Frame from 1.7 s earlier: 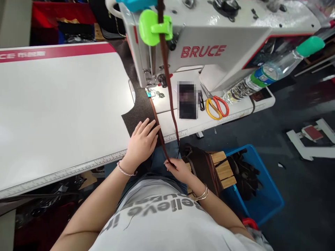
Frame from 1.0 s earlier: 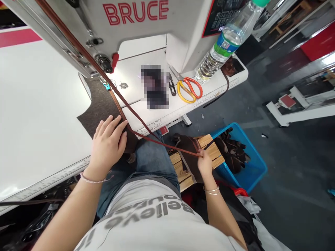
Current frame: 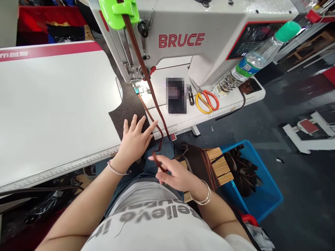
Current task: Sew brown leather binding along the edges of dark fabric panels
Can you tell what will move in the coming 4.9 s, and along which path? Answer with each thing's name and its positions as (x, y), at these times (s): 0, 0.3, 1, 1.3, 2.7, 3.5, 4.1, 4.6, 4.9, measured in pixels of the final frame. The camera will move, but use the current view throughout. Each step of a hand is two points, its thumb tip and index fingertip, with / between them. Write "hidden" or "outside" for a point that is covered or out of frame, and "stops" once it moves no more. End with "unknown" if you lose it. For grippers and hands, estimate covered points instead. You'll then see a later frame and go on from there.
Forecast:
brown leather binding strip: (160, 114) (159, 114) (154, 108) (169, 106) (166, 98) (167, 98) (167, 99) stops
left hand: (150, 135)/(157, 120) (154, 138)/(157, 123) (154, 137)/(153, 124) (154, 137)/(153, 124) (145, 136)/(145, 122) (145, 135)/(144, 122) (145, 135)/(145, 122) (143, 134)/(144, 122) (141, 134)/(145, 124)
right hand: (156, 180)/(148, 166) (150, 207)/(158, 206) (153, 122)/(153, 116) (176, 135)/(174, 138) (150, 146)/(150, 146) (155, 145)/(152, 150) (154, 142)/(152, 148) (153, 141)/(151, 146) (153, 140)/(151, 146)

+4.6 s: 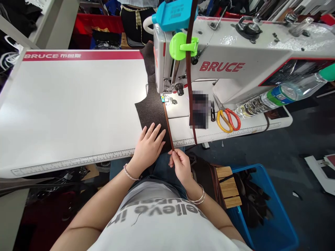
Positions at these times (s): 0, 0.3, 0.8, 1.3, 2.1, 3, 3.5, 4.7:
dark fabric panel: (152, 113) (152, 112) (152, 111) (152, 110) (152, 108) stops

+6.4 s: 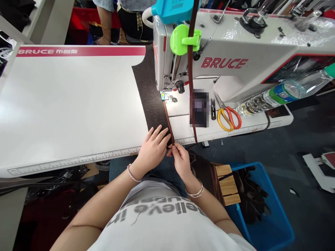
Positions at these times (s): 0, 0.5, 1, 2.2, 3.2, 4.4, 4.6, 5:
dark fabric panel: (152, 102) (151, 101) (151, 99) (152, 96) (151, 94) (150, 88) (150, 86) (148, 84)
left hand: (166, 145)/(170, 136) (163, 144)/(169, 136) (162, 143)/(169, 135) (160, 140)/(168, 133) (162, 140)/(167, 133) (167, 136)/(167, 125) (167, 134)/(167, 122) (166, 129)/(166, 117)

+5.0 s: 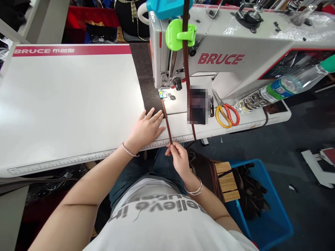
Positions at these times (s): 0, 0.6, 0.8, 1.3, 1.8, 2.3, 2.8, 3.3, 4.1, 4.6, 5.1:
dark fabric panel: (146, 82) (145, 78) (145, 76) (144, 74) (143, 73) (143, 72) (142, 70) stops
left hand: (164, 127)/(165, 115) (162, 119)/(162, 107) (161, 116)/(162, 105) (159, 111)/(161, 100) (159, 110)/(161, 102) (159, 110)/(160, 103) (162, 110)/(160, 104) (161, 110)/(160, 101) (159, 108)/(160, 100) stops
right hand: (171, 144)/(167, 148) (171, 144)/(166, 148) (170, 143)/(167, 147) (171, 143)/(167, 147) (165, 130)/(163, 124) (156, 126)/(159, 114) stops

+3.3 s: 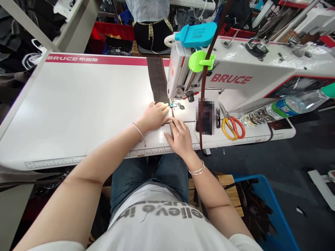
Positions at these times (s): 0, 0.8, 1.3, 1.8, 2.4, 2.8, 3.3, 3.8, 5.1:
dark fabric panel: (158, 81) (157, 80) (158, 80) (157, 80) (153, 82) (153, 81) (153, 82) (150, 83) (145, 108)
left hand: (171, 118)/(170, 109) (169, 116)/(170, 108) (170, 116)/(170, 109) (169, 115)/(170, 110) (164, 117)/(162, 113) (163, 117)/(162, 113) (162, 117)/(162, 112) (160, 119)/(158, 115) (154, 176)/(160, 164)
right hand: (165, 133)/(169, 122) (165, 132)/(168, 121) (165, 132)/(168, 121) (165, 132)/(168, 121) (171, 130)/(171, 121) (172, 113)/(169, 107) (168, 110)/(167, 112) (169, 112)/(167, 114) (157, 158)/(160, 165)

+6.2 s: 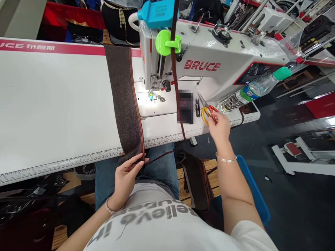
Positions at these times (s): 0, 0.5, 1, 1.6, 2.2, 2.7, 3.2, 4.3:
dark fabric panel: (124, 103) (120, 103) (117, 102) (115, 104) (116, 103) (120, 105) (122, 107) (128, 117)
scissors with yellow and red handles: (208, 110) (211, 116) (196, 133) (169, 164) (166, 164) (172, 163) (218, 118) (213, 114)
left hand: (143, 162)/(142, 154) (139, 165)/(138, 156) (143, 170)/(144, 155) (141, 172)/(143, 155) (142, 172)/(143, 156) (144, 173)/(142, 158) (145, 170)/(143, 158) (145, 187)/(152, 178)
right hand: (209, 119)/(208, 116) (215, 124)/(216, 120) unknown

